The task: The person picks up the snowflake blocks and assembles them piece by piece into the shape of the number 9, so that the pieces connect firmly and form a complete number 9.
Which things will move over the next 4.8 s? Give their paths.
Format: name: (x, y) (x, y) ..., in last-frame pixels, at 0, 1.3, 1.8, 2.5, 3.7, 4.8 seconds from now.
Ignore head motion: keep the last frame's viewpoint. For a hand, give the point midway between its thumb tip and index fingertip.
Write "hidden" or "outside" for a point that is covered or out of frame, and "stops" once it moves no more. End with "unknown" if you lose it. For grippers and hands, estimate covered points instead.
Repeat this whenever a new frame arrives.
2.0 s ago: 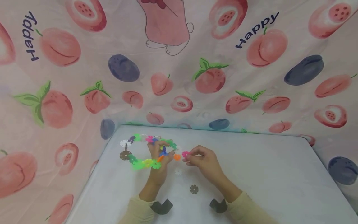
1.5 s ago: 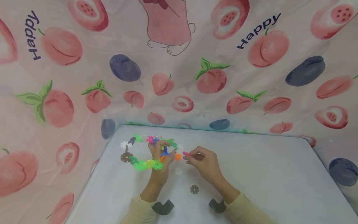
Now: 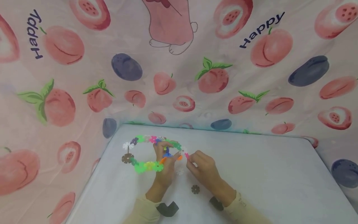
multicolored snowflake block assembly: (153, 154) (153, 153) (150, 148) (150, 147) (154, 147) (152, 153)
pink snowflake block: (187, 156) (188, 155) (181, 153) (179, 156) (183, 159) (185, 154)
brown snowflake block: (195, 189) (195, 189) (195, 189) (196, 188) (192, 166) (190, 159)
left hand: (176, 150) (177, 150) (168, 146) (165, 145) (167, 149) (173, 149)
right hand: (190, 161) (191, 160) (193, 172) (195, 189) (193, 165) (191, 160)

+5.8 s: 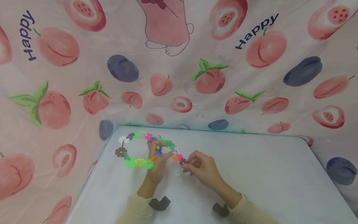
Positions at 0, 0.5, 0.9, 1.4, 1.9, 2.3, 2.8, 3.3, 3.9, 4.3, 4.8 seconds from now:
multicolored snowflake block assembly: (149, 150) (141, 150) (140, 150) (141, 150) (143, 151) (143, 151) (143, 151) (143, 152) (146, 157) (145, 156) (139, 153)
pink snowflake block: (180, 157) (170, 156) (169, 156) (169, 156) (170, 153) (170, 151) (170, 150) (170, 150) (173, 151) (174, 150) (167, 150)
brown snowflake block: (183, 163) (174, 161) (172, 162) (172, 160) (175, 157) (176, 155) (176, 153) (176, 153) (179, 154) (180, 153) (173, 154)
white snowflake block: (177, 172) (177, 172) (178, 172) (182, 169) (184, 163) (183, 160) (183, 157) (182, 156) (184, 157) (185, 156) (178, 158)
left hand: (168, 150) (159, 148) (158, 149) (159, 147) (160, 145) (161, 144) (160, 144) (161, 145) (165, 149) (165, 148) (157, 145)
right hand: (185, 165) (181, 167) (177, 172) (182, 168) (187, 163) (186, 162) (187, 160) (185, 160) (186, 161) (186, 159) (182, 160)

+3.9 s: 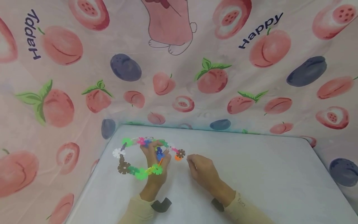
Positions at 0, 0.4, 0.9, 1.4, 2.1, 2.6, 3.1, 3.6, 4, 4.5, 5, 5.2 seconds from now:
multicolored snowflake block assembly: (148, 156) (148, 155) (141, 152) (132, 152) (131, 152) (133, 151) (135, 151) (136, 153) (141, 148) (161, 151) (181, 163) (182, 163)
pink snowflake block: (175, 150) (176, 149) (170, 149) (161, 149) (161, 149) (164, 146) (166, 146) (168, 145) (169, 147) (180, 168) (188, 190) (188, 191)
brown snowflake block: (181, 154) (182, 152) (175, 153) (166, 152) (166, 152) (169, 151) (172, 150) (174, 148) (174, 151) (180, 176) (184, 196) (183, 197)
white snowflake block: (186, 157) (187, 155) (180, 157) (171, 156) (172, 157) (175, 156) (177, 155) (180, 151) (179, 156) (179, 184) (179, 203) (178, 203)
orange snowflake block: (178, 158) (178, 158) (178, 158) (177, 157) (179, 159) (183, 161) (183, 158) (185, 153) (184, 159) (180, 193) (175, 210) (174, 211)
left hand: (167, 149) (167, 147) (159, 144) (150, 144) (150, 143) (151, 143) (153, 142) (155, 144) (159, 142) (168, 145) (189, 161) (190, 162)
right hand: (188, 160) (188, 159) (184, 160) (179, 157) (181, 158) (186, 162) (185, 159) (187, 156) (186, 160) (195, 152) (192, 142) (194, 144)

